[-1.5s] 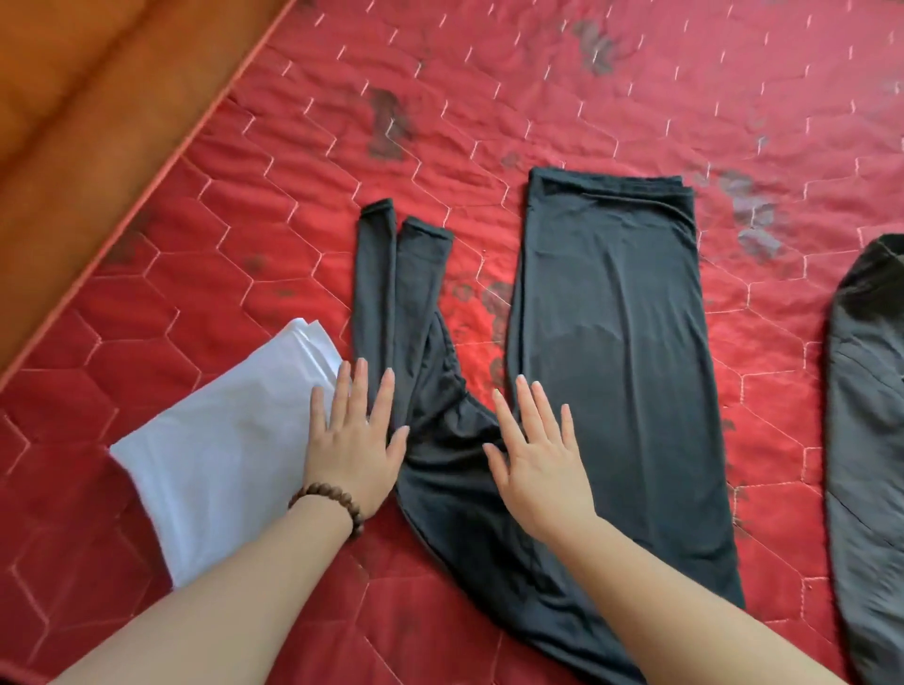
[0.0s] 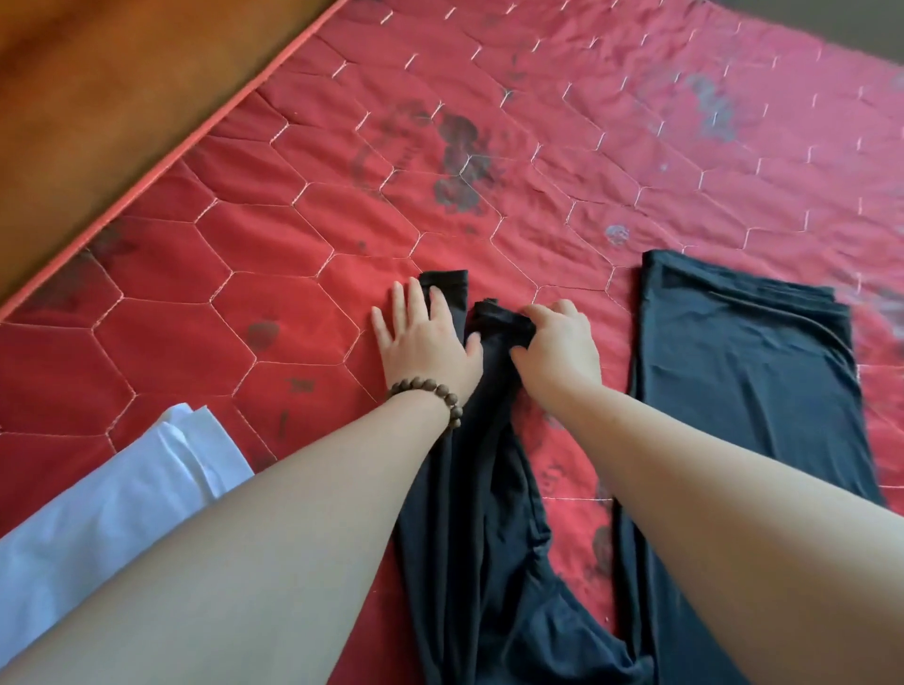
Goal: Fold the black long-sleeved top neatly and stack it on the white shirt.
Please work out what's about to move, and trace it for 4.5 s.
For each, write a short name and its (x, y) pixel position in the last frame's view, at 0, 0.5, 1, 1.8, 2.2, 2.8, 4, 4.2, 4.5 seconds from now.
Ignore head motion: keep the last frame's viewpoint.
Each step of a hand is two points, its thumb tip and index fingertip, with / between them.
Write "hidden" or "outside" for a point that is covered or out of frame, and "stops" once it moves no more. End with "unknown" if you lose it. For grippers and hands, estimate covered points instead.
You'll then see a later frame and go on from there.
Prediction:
black long-sleeved top: (664, 523) (653, 524) (660, 548) (667, 563) (658, 561) (634, 612) (674, 519) (675, 545) (675, 545)
left hand: (473, 329)/(432, 283) (396, 304)/(389, 326) (403, 264)/(406, 254) (316, 283)/(333, 248) (289, 303)/(289, 219) (249, 267)/(268, 258) (370, 382)/(375, 370) (401, 436)/(386, 379) (510, 571)/(490, 488)
right hand: (530, 344)/(523, 311) (475, 295)/(484, 300) (430, 248)/(381, 241) (381, 310)/(345, 247) (322, 294)/(333, 277) (356, 250)/(337, 226) (396, 395)/(393, 370) (437, 529)/(438, 475) outside/(540, 619)

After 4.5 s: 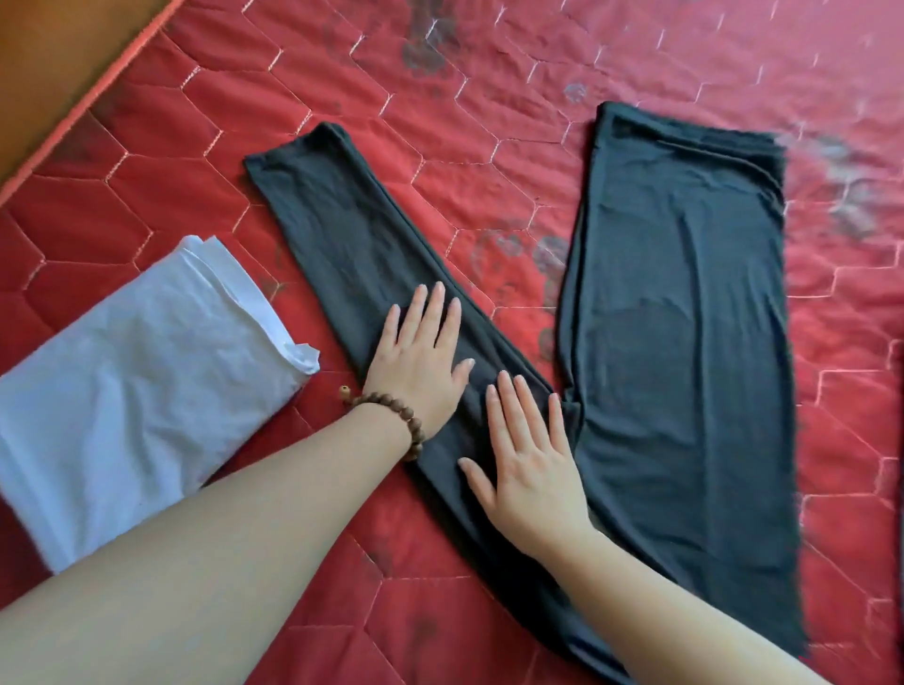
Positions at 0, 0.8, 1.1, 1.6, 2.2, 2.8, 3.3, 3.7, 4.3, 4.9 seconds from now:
black long-sleeved top: (621, 395) (621, 395) (621, 395) (620, 330) (604, 326) (645, 415) (627, 409) (627, 409) (619, 407) (666, 421)
left hand: (467, 355)/(451, 294) (436, 346)/(403, 286) (359, 230)/(334, 178) (302, 152)/(285, 126) (349, 80)/(361, 73) (562, 491)/(589, 405) (759, 589)/(727, 514) (704, 471)/(702, 412) (806, 537)/(823, 493) (643, 502)/(646, 493)
right hand: (464, 456)/(493, 392) (439, 420)/(452, 362) (357, 302)/(375, 249) (312, 222)/(335, 177) (340, 147)/(327, 119) outside outside outside outside (742, 640)/(723, 520)

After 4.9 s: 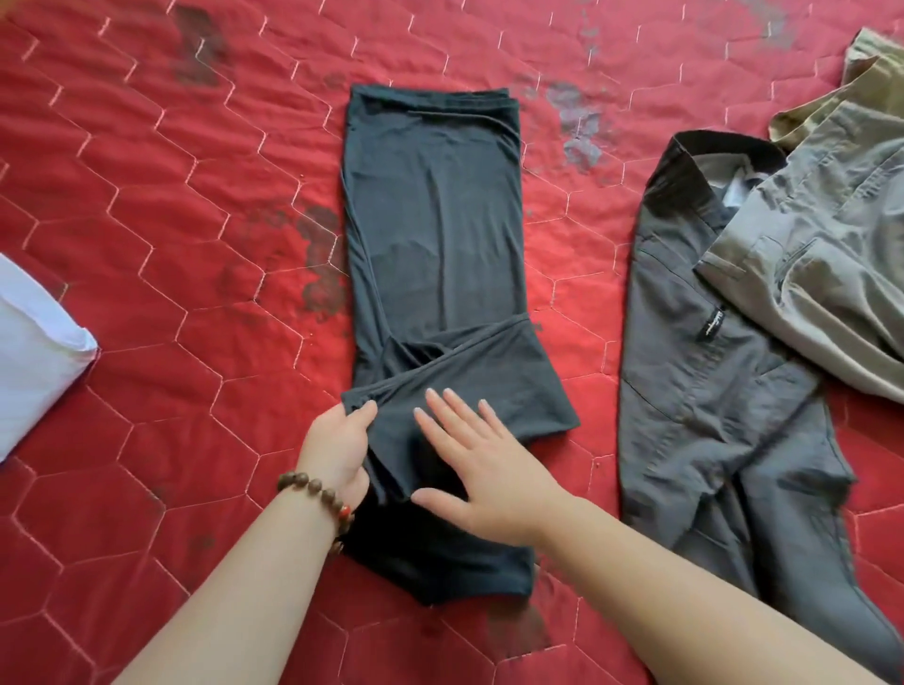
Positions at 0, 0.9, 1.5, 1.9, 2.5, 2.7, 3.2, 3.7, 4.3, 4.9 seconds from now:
black long-sleeved top: (441, 346) (432, 344) (434, 332) (422, 329) (423, 329) (433, 332) (434, 333) (434, 337) (429, 319) (424, 320)
left hand: (374, 406)/(387, 400) (350, 350)/(395, 370) (434, 401)/(457, 325) (377, 403)/(391, 394) (401, 365)/(388, 353) (408, 374)/(414, 365) (406, 412)/(418, 388) (323, 412)/(392, 402) (365, 388)/(384, 383) (358, 390)/(366, 408)
right hand: (418, 489)/(420, 404) (466, 390)/(452, 391) (457, 409)/(473, 409) (403, 459)/(413, 453) (432, 425)/(421, 423) (475, 427)/(466, 421) (446, 410)/(435, 365) (551, 429)/(505, 388) (500, 380)/(496, 402) (483, 399)/(485, 409)

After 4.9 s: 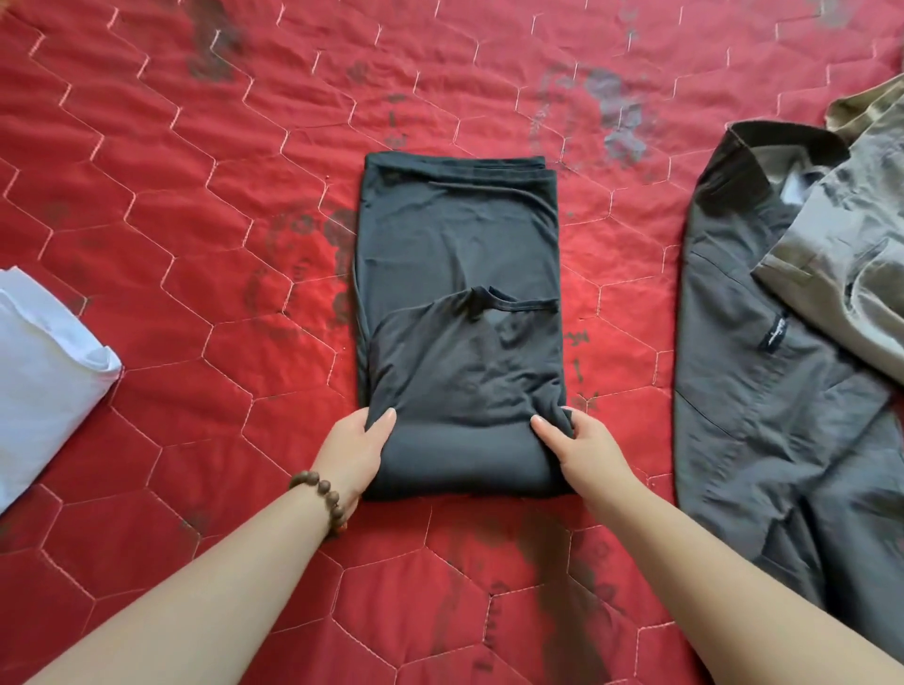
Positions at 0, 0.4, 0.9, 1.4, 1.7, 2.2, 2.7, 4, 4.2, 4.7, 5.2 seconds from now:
black long-sleeved top: (462, 332) (459, 331) (458, 326) (458, 326) (459, 328) (460, 305) (455, 297) (458, 293) (459, 298) (318, 407) outside
left hand: (395, 408)/(403, 427) (403, 333)/(388, 337) (451, 371)/(445, 322) (359, 458)/(402, 410) (387, 426)/(406, 385) (398, 266)/(390, 289) (381, 211)/(374, 219) (401, 273)/(378, 227) (400, 289)/(397, 240) (190, 425)/(176, 365) outside
right hand: (528, 417)/(530, 427) (529, 340)/(544, 338) (453, 366)/(453, 318) (599, 432)/(528, 393) (570, 437)/(520, 410) (511, 288)/(523, 293) (532, 222)/(545, 234) (505, 273)/(538, 237) (498, 284)/(518, 235) (384, 346)/(348, 300) outside

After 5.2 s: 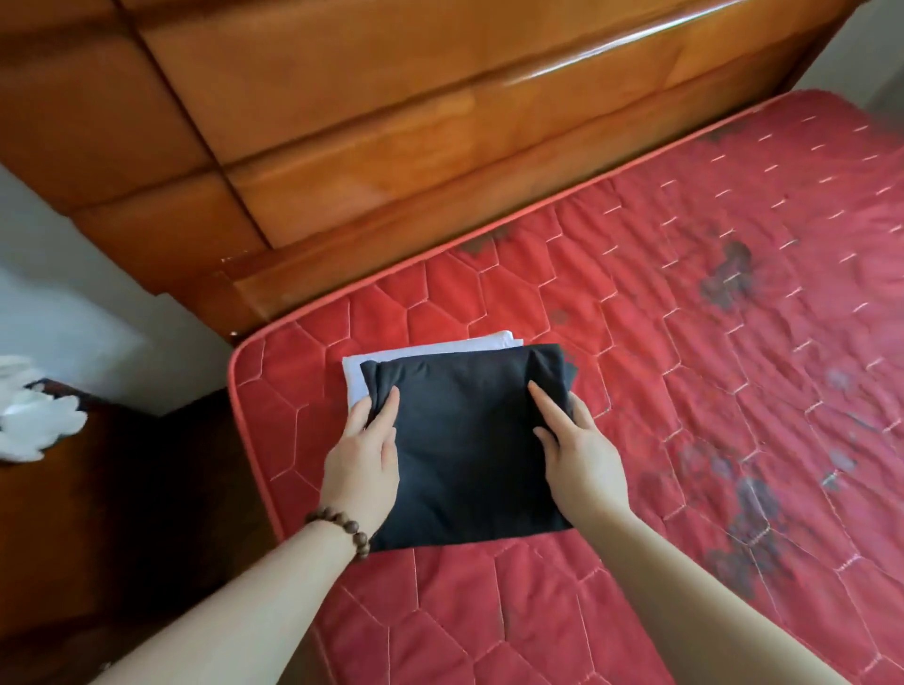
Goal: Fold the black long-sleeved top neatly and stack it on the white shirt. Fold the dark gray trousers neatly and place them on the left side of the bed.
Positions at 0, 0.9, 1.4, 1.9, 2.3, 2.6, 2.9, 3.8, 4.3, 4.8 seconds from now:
black long-sleeved top: (469, 445) (449, 418) (445, 419) (432, 432) (323, 373) (327, 372) (336, 364) stops
folded white shirt: (424, 353) (424, 353) (357, 388) (340, 402) (218, 366) (216, 356) (228, 382) stops
left hand: (387, 433)/(396, 391) (420, 405)/(410, 365) (409, 408)/(387, 370) (375, 420)/(372, 379) (272, 379)/(253, 344) (262, 373)/(239, 343) (300, 373)/(284, 342) (306, 363)/(274, 324) outside unknown
right hand: (543, 424)/(532, 381) (438, 398)/(436, 363) (482, 386)/(507, 349) (471, 403)/(465, 358) (357, 333)/(352, 297) (362, 327)/(363, 298) (313, 369)/(303, 338) (368, 330)/(393, 294) outside unknown

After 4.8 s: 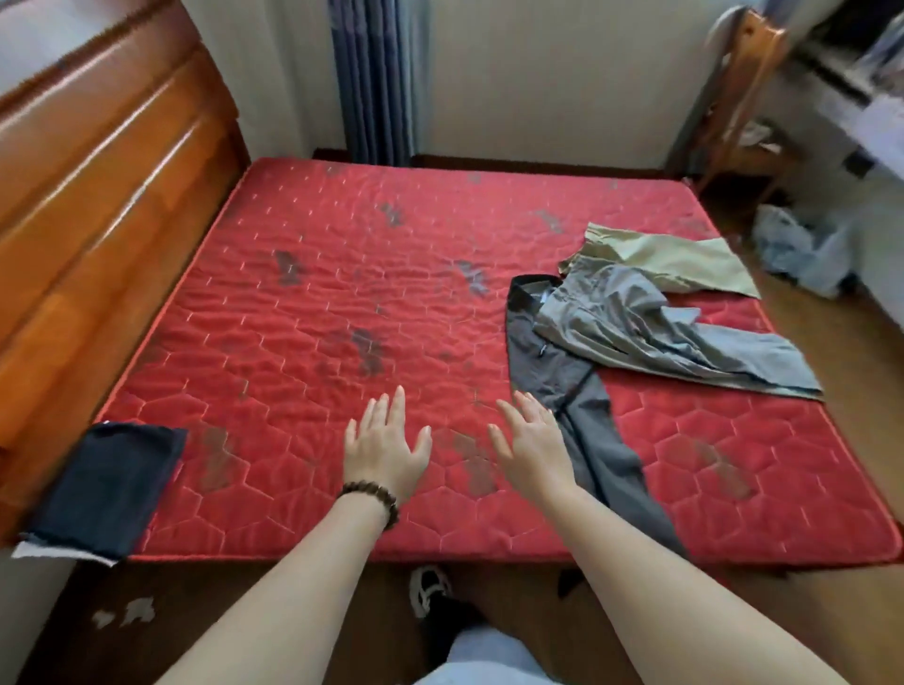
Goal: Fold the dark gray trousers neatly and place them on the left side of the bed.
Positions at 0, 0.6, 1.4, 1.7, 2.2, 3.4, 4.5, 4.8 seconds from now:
dark gray trousers: (582, 410) (582, 410) (582, 410) (582, 410) (582, 410) (587, 333) outside outside
light gray trousers: (650, 332) (650, 332) (650, 332) (650, 332) (648, 327) (642, 307) stops
left hand: (425, 422)/(395, 382) (607, 399)/(576, 360) (592, 334)/(563, 313) (571, 345)/(539, 322) (585, 352)/(546, 325) (544, 267)/(544, 252) outside unknown
right hand: (491, 421)/(499, 397) (692, 419)/(691, 402) (628, 320)/(623, 310) (563, 329)/(563, 310) (597, 318)/(591, 309) (560, 251)/(543, 251) (726, 245)/(684, 208) (703, 301)/(674, 236)

